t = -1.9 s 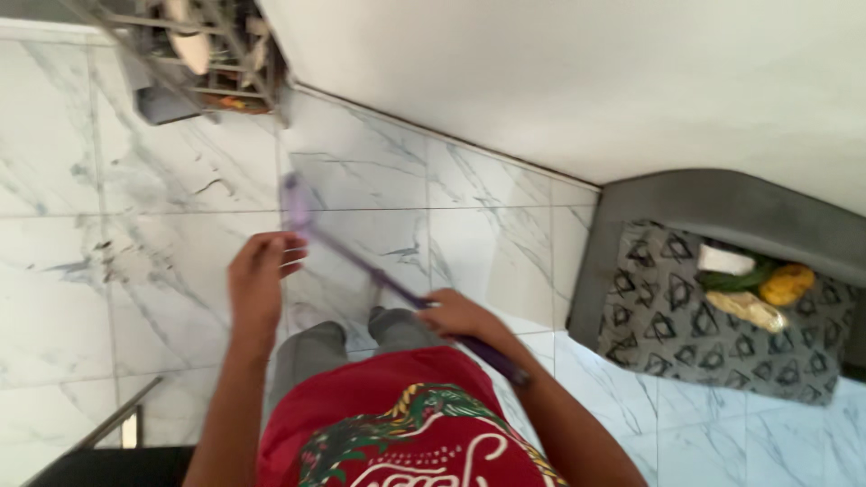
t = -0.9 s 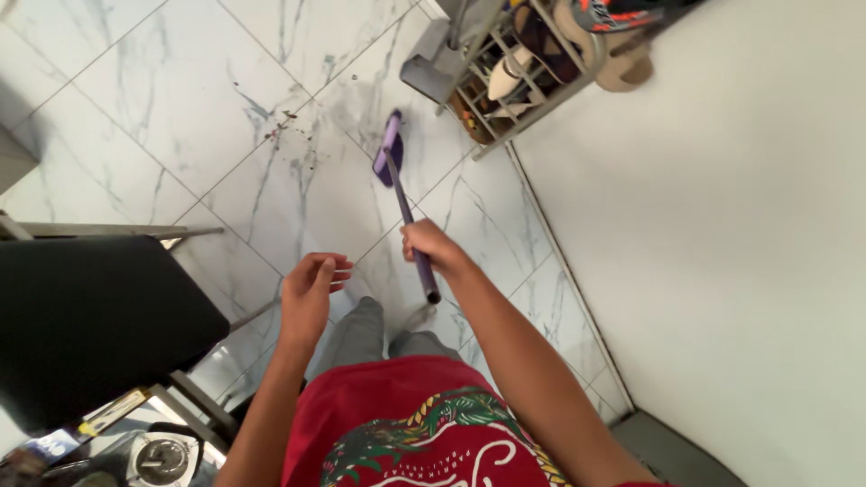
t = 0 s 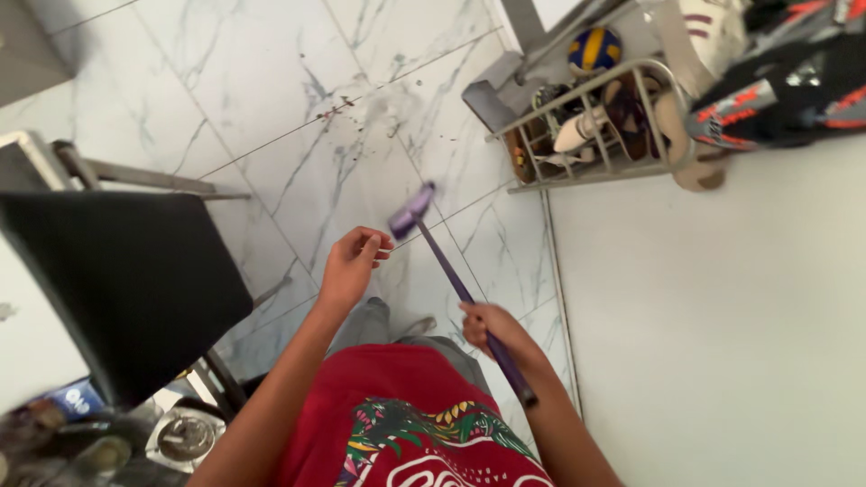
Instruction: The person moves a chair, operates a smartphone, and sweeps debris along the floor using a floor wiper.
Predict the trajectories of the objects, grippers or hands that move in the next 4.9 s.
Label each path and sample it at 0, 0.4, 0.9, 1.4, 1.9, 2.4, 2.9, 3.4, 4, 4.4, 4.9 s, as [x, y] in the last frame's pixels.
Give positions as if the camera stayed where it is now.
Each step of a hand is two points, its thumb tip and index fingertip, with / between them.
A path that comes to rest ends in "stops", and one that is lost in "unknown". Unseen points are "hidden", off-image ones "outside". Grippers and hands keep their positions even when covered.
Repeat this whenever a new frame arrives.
purple floor broom: [456, 281] [420, 216] [415, 297] [362, 198] [363, 284] [316, 199] [428, 281] [385, 222] [484, 245] [512, 210] [531, 135]
small pile of dark debris: [338, 112] [338, 112] [338, 112] [270, 124] [269, 114] [259, 114] [316, 67] stops
left hand: [376, 236]/[388, 241] [342, 243]/[354, 247] [327, 247]/[340, 249] [294, 266]/[309, 266] [304, 255]/[318, 255] [265, 286]/[282, 284] [332, 231]/[345, 235] [328, 247]/[340, 249] [350, 219]/[363, 223] [370, 190]/[382, 194] [422, 128]/[432, 135]
right hand: [465, 305]/[477, 315] [440, 245]/[431, 249] [429, 303]/[422, 313] [385, 218]/[376, 225] [366, 296]/[375, 299] [330, 216]/[328, 221] [449, 307]/[437, 310] [390, 248]/[408, 260] [503, 286]/[505, 294] [503, 256]/[506, 259] [542, 176]/[544, 183]

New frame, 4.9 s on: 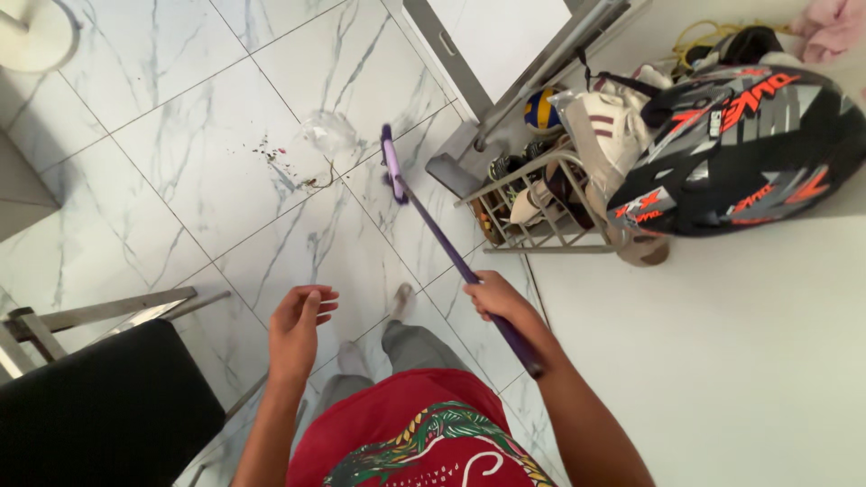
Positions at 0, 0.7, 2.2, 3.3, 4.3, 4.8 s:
purple floor broom: [448, 248] [385, 205] [323, 162] [432, 66] [424, 24] [382, 14]
crumpled clear plastic wrapper: [329, 133] [314, 101] [278, 89] stops
left hand: [310, 291]/[325, 290] [283, 244]/[299, 245] [160, 150]/[185, 157] [275, 37]/[293, 46] [264, 45]/[283, 53] [262, 51]/[278, 57]
right hand: [462, 287]/[467, 292] [397, 242]/[400, 250] [330, 222]/[336, 222] [452, 113]/[455, 118] [427, 70]/[433, 72] [428, 60]/[425, 61]

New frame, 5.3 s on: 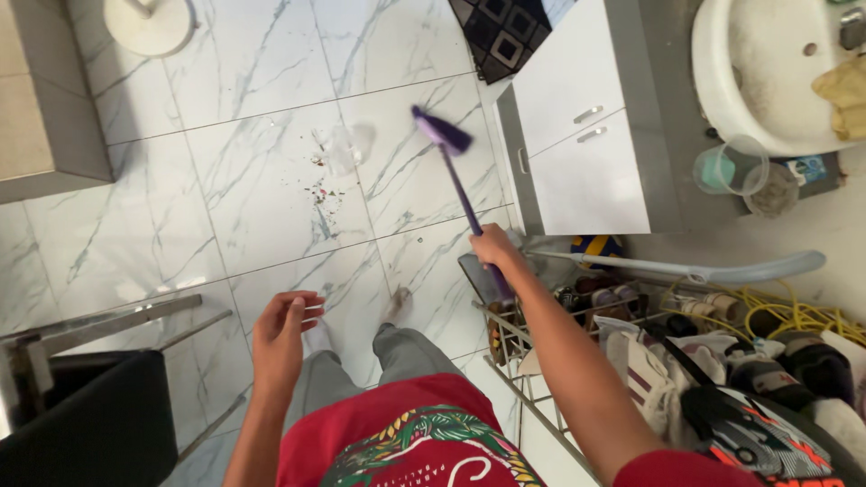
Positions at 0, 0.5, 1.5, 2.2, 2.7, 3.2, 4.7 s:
purple floor broom: [461, 196] [496, 252] [407, 313] [284, 327] [266, 327] [220, 424] [176, 386]
crumpled clear plastic wrapper: [346, 149] [346, 149] [346, 149] [346, 149] [169, 211] [328, 112] [328, 112]
small pile of dark debris: [321, 189] [321, 189] [321, 189] [321, 189] [153, 245] [283, 111] [283, 111]
left hand: [297, 299]/[314, 298] [346, 277]/[359, 278] [237, 328]/[257, 326] [75, 421]/[100, 415] [90, 425]/[114, 419] [77, 426]/[102, 422] [29, 445]/[51, 435]
right hand: [474, 237]/[476, 244] [488, 290]/[491, 299] [414, 340]/[425, 350] [299, 337]/[309, 343] [288, 352]/[297, 361] [234, 418]/[244, 426] [229, 397]/[245, 399]

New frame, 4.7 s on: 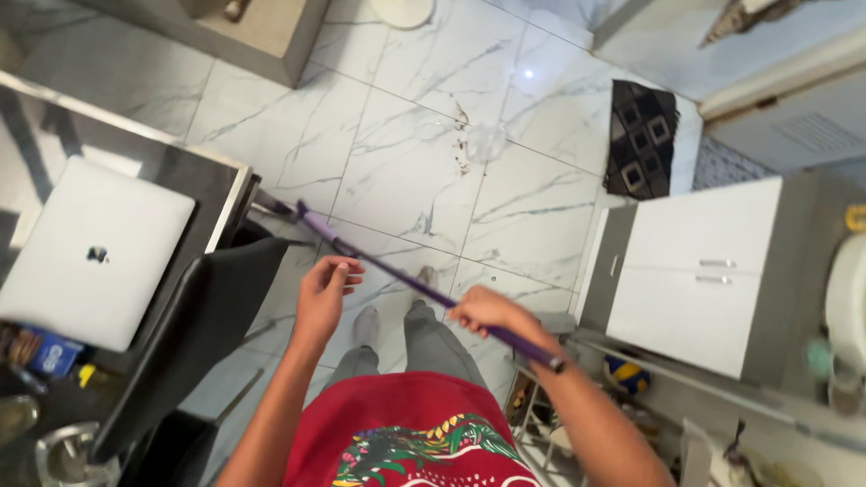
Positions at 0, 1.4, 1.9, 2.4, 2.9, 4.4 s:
purple floor broom: [413, 283] [468, 154] [414, 92] [366, 87] [467, 8] outside
left hand: [344, 264]/[357, 266] [357, 174]/[369, 173] [280, 75]/[296, 78] [250, 31]/[269, 36] outside outside
right hand: [452, 314]/[464, 323] [496, 176]/[500, 181] [421, 124]/[427, 133] [410, 107]/[409, 115] [478, 37]/[481, 44] outside

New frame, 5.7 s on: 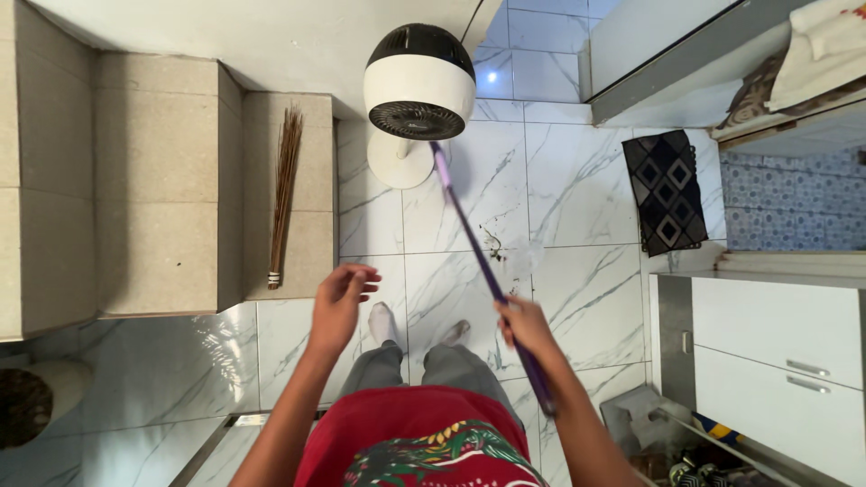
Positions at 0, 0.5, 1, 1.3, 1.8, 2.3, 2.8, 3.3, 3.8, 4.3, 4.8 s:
purple floor broom: [483, 264] [406, 249] [488, 288] [514, 268] [534, 193] [560, 137] [571, 202] [557, 124] [644, 199] [585, 331] [512, 465]
left hand: [359, 273]/[371, 276] [353, 280]/[366, 281] [369, 272]/[381, 276] [415, 258]/[425, 263] [452, 202]/[461, 209] [504, 167]/[512, 174] [548, 148]/[553, 155] [510, 145]/[517, 152] [578, 122]/[582, 133] [562, 168]/[563, 181] [574, 249]/[573, 262]
right hand: [492, 304]/[492, 302] [424, 271]/[428, 283] [511, 313]/[513, 321] [526, 302]/[527, 298] [546, 222]/[545, 223] [565, 174]/[568, 174] [584, 245]/[583, 242] [556, 158]/[558, 159] [652, 225]/[636, 227] [553, 359]/[543, 357] [492, 482]/outside

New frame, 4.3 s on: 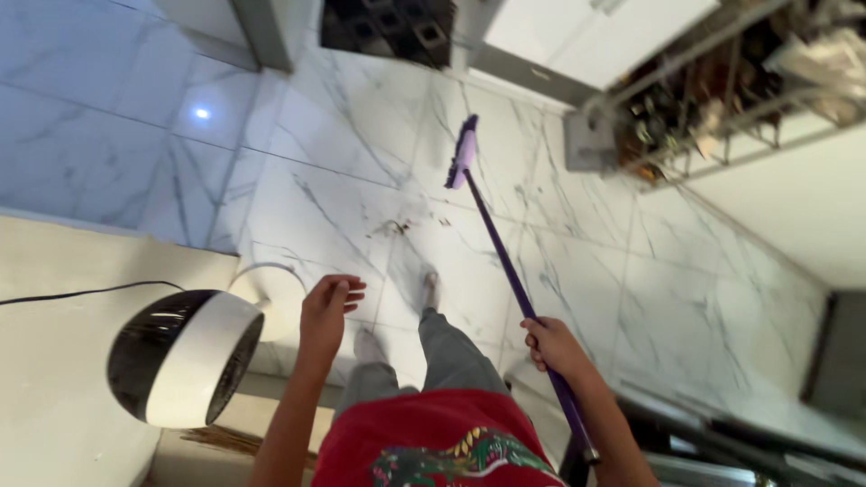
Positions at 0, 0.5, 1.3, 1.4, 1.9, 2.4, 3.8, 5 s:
purple floor broom: [511, 276] [600, 358] [517, 329] [542, 334] [581, 377] [420, 320] [402, 326] [491, 272]
crumpled clear plastic wrapper: [413, 207] [413, 207] [413, 207] [413, 207] [413, 207] [413, 207] [413, 207] [443, 196]
small pile of dark debris: [399, 227] [399, 227] [470, 247] [451, 246] [451, 246] [421, 241] [410, 253] [463, 217]
left hand: [344, 283]/[358, 282] [435, 307]/[446, 306] [488, 360]/[495, 354] [491, 356]/[499, 349] [476, 354]/[484, 349] [389, 375]/[400, 369] [349, 364]/[364, 360] [475, 319]/[482, 316]
right hand: [528, 326]/[522, 329] [608, 386]/[613, 401] [534, 353]/[549, 360] [569, 360]/[588, 369] [585, 398]/[596, 404] [424, 336]/[438, 340] [417, 347]/[436, 356] [498, 292]/[510, 299]

